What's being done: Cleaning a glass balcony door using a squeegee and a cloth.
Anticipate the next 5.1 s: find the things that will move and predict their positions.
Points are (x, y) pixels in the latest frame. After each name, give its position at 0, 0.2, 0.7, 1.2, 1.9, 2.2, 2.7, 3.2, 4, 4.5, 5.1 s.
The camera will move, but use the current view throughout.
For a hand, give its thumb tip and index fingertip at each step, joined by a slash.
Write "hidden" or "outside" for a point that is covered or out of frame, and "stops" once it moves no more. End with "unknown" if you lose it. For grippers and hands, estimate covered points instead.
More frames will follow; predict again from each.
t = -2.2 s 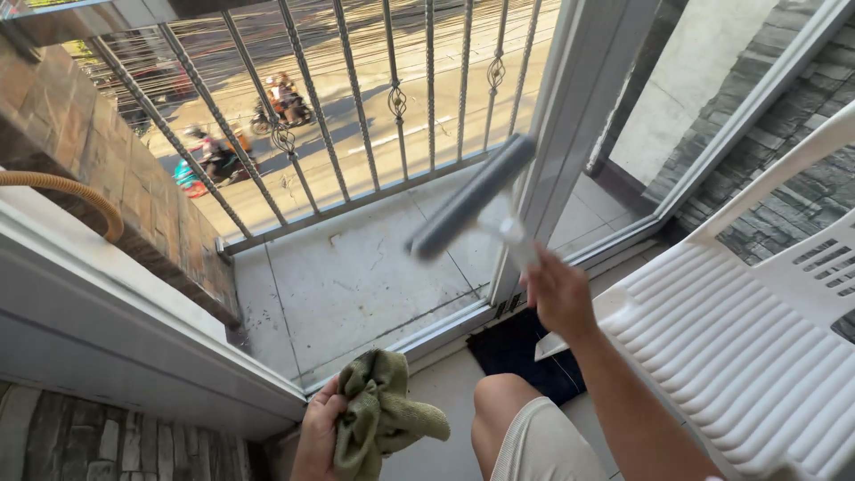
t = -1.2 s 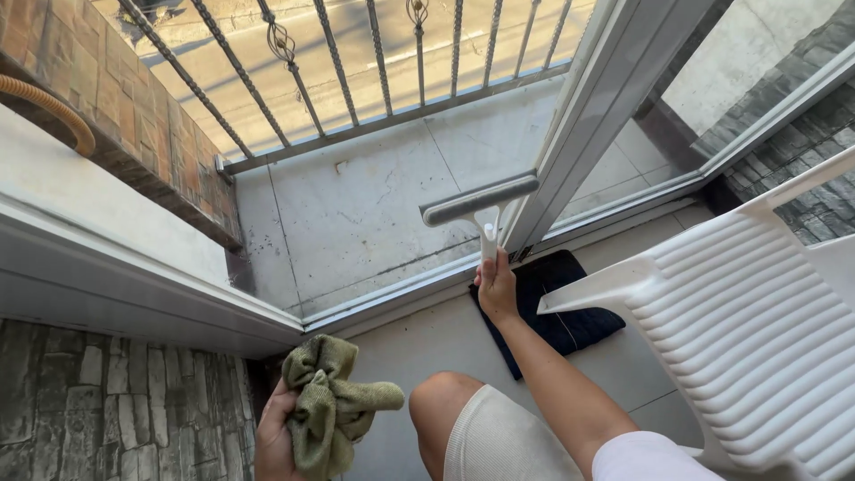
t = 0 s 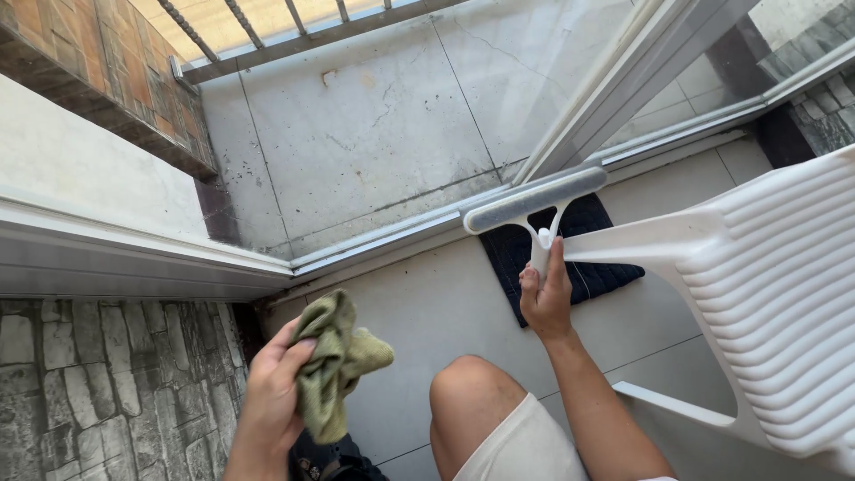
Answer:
white and grey squeegee: (538, 214) (524, 190) (515, 185) (374, 223) (235, 206) (232, 184) (277, 225) (320, 272) (318, 294) (310, 300) (379, 161)
olive green cloth: (334, 361) (313, 373) (290, 385) (253, 406) (161, 409) (140, 379) (147, 388) (124, 437) (180, 368) (240, 355) (215, 385)
left hand: (311, 339)/(323, 313) (282, 354)/(293, 329) (259, 369)/(271, 347) (217, 397)/(225, 366) (91, 414)/(107, 377) (84, 373)/(98, 343) (91, 382)/(107, 351) (54, 438)/(82, 399) (128, 346)/(145, 323) (217, 345)/(242, 316) (181, 367)/(196, 346)
right hand: (531, 267)/(556, 234) (521, 242)/(535, 207) (509, 230)/(520, 199) (384, 271)/(379, 243) (259, 288)/(260, 233) (243, 261)/(246, 241) (275, 278)/(285, 263) (324, 306)/(331, 304) (355, 315)/(363, 326) (349, 331)/(370, 310) (380, 229)/(378, 215)

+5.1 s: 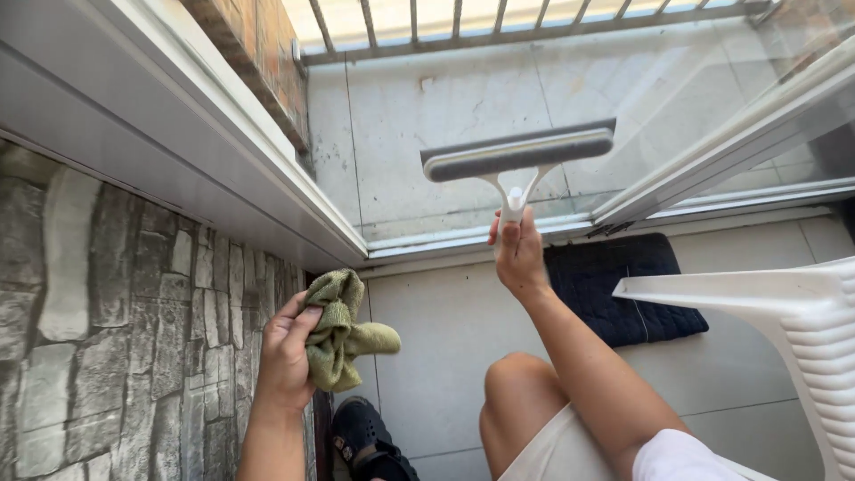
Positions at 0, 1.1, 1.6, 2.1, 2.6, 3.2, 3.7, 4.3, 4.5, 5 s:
white and grey squeegee: (517, 166) (478, 253) (481, 279) (544, 277) (635, 137) (548, 224) (539, 241) (515, 280) (567, 246) (568, 217)
olive green cloth: (341, 330) (365, 351) (401, 294) (509, 299) (440, 308) (428, 320) (437, 313) (493, 279) (500, 311) (436, 313)
left hand: (318, 307)/(331, 293) (346, 328)/(361, 318) (391, 271)/(399, 259) (508, 278)/(518, 263) (436, 287)/(444, 276) (419, 301)/(427, 290) (428, 297)/(436, 285) (491, 262)/(501, 248) (491, 286)/(501, 274) (427, 294)/(436, 282)
right hand: (509, 224)/(498, 215) (480, 282)/(480, 295) (513, 296)/(508, 312) (583, 297)/(569, 301) (620, 205)/(600, 195) (546, 255)/(544, 264) (544, 270)/(547, 284) (550, 305)/(544, 304) (596, 275)/(581, 285) (573, 248)/(557, 260)

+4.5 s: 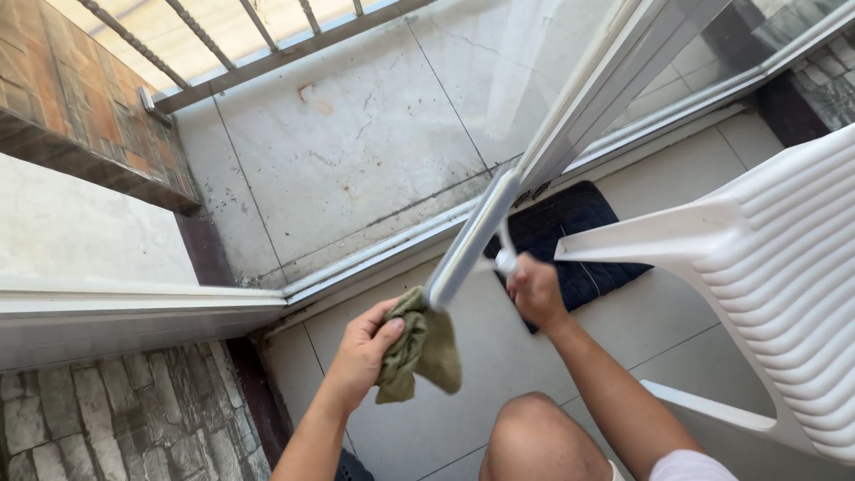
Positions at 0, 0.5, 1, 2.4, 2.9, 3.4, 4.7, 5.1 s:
white and grey squeegee: (481, 243) (482, 203) (473, 224) (506, 258) (529, 300) (544, 304) (535, 299) outside
olive green cloth: (418, 345) (350, 364) (331, 389) (319, 289) (435, 242) (496, 217) (496, 242) hidden
left hand: (400, 320)/(412, 299) (332, 347)/(343, 325) (311, 374)/(320, 352) (293, 292)/(280, 298) (403, 238)/(396, 240) (477, 209)/(465, 212) (488, 289)/(525, 259) unknown
right hand: (515, 273)/(508, 278) (492, 239)/(484, 249) (484, 250)/(484, 267) (560, 274)/(578, 282) (588, 312)/(592, 304) (592, 318)/(609, 316) (612, 342)/(615, 322) outside

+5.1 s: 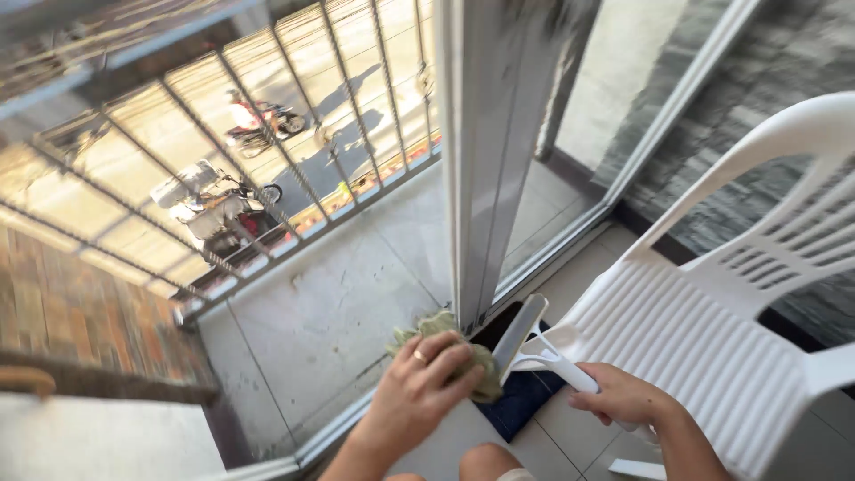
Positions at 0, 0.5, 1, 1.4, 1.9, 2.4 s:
white and grey squeegee: (530, 346) (699, 232) outside outside outside outside
olive green cloth: (452, 350) (656, 215) outside outside outside hidden
left hand: (461, 392)/(477, 368) (605, 258)/(637, 233) (848, 170)/outside (846, 164)/outside outside unknown
right hand: (569, 404)/(560, 386) (730, 313)/(735, 315) outside outside outside outside

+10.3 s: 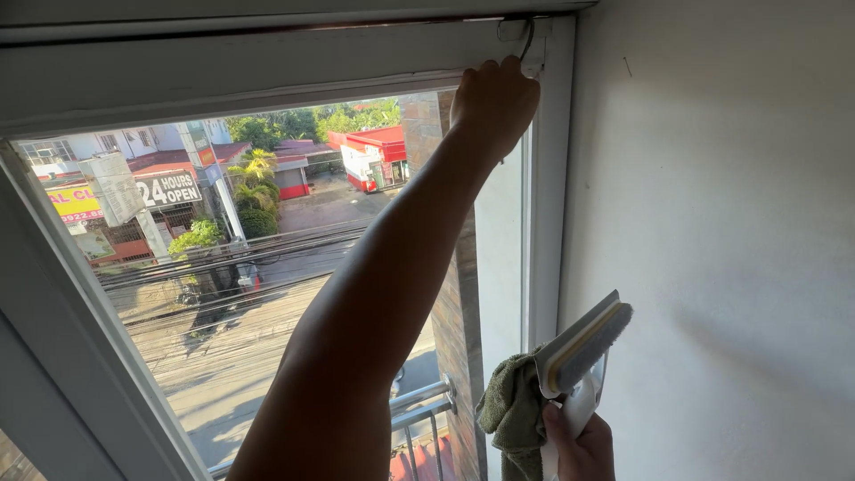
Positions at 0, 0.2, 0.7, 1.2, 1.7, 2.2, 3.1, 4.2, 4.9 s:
white and grey squeegee: (584, 358) (583, 361) (574, 362) (568, 371) (570, 370) (521, 308) (393, 275) (405, 288) (444, 306)
olive green cloth: (516, 408) (515, 412) (511, 417) (508, 431) (510, 429) (469, 374) (150, 213) (181, 154) (176, 165)
thin dark piece of wire: (516, 83) (490, 91) hidden hidden hidden hidden hidden hidden hidden
left hand: (502, 123)/(503, 108) (493, 79)/(490, 60) (414, 39)/(411, 48) (388, 70)/(368, 32) (390, 98)/(342, 37) (449, 338)/(425, 294) (197, 231)/(167, 201) (184, 142)/(110, 98) (180, 168)/(132, 135)
right hand: (552, 407)/(543, 397) (555, 408)/(546, 393) (552, 414)/(542, 401) (548, 422)/(538, 408) (550, 422)/(541, 408) (498, 359)/(487, 349) (378, 319)/(367, 325) (391, 328)/(384, 329) (432, 350)/(427, 356)

